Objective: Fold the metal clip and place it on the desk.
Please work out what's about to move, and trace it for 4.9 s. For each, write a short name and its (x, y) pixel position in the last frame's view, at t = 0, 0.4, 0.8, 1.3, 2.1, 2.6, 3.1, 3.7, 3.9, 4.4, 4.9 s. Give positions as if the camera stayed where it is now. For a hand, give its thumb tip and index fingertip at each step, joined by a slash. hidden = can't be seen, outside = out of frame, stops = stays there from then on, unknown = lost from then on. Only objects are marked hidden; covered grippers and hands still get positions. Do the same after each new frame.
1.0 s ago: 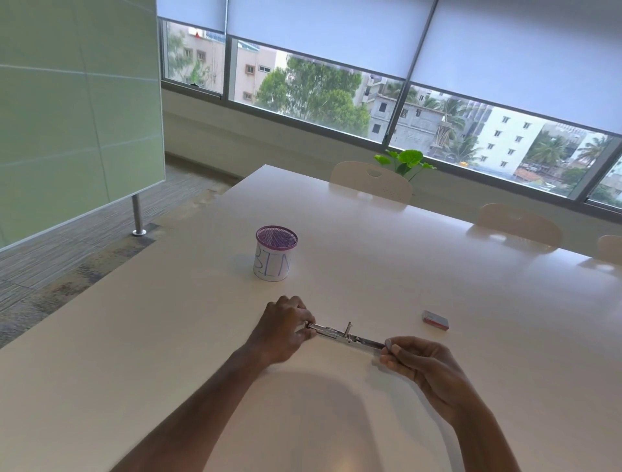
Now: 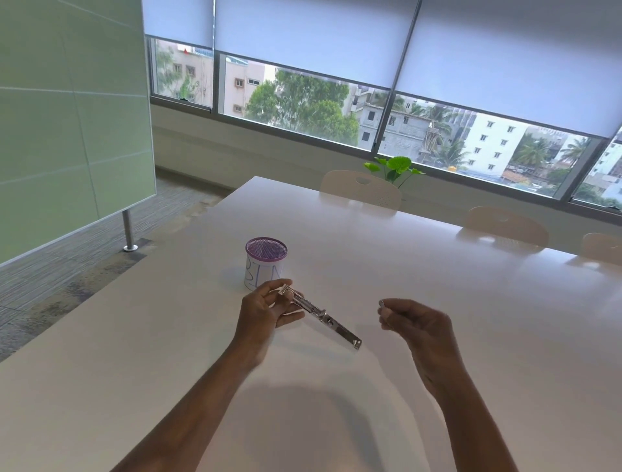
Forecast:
silver metal stapler: (323, 316) (322, 315) (295, 293) (298, 299) (299, 308) (318, 329) (315, 324) (317, 331) (315, 328) (316, 319) (327, 317)
left hand: (292, 297)/(292, 286) (289, 290)/(290, 282) (289, 282)/(291, 271) (292, 286)/(295, 276) (291, 296)/(298, 288) (285, 294)/(295, 290) (282, 292)/(289, 288) (285, 295)/(293, 289) (283, 294)/(291, 288) (301, 302)/(309, 293) (302, 297)/(310, 287)
right hand: (380, 316)/(381, 308) (315, 283)/(310, 281) (305, 295)/(301, 296) (310, 304)/(306, 306) (294, 312)/(303, 307) (314, 284)/(314, 296) (330, 319)/(326, 323) (329, 339)/(307, 315) (328, 331)/(319, 317) (310, 305)/(312, 305) (323, 317)/(320, 313)

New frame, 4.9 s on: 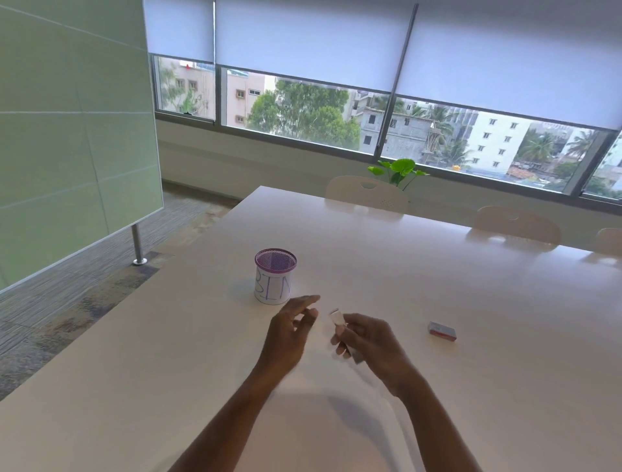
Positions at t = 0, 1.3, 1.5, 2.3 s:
silver metal stapler: (340, 328) (411, 306) (425, 302) (373, 359)
left hand: (314, 308)/(322, 298) (312, 338)/(308, 318) stops
right hand: (337, 328)/(333, 324) (401, 293)/(405, 301) (413, 300)/(417, 308) (369, 346)/(384, 348)

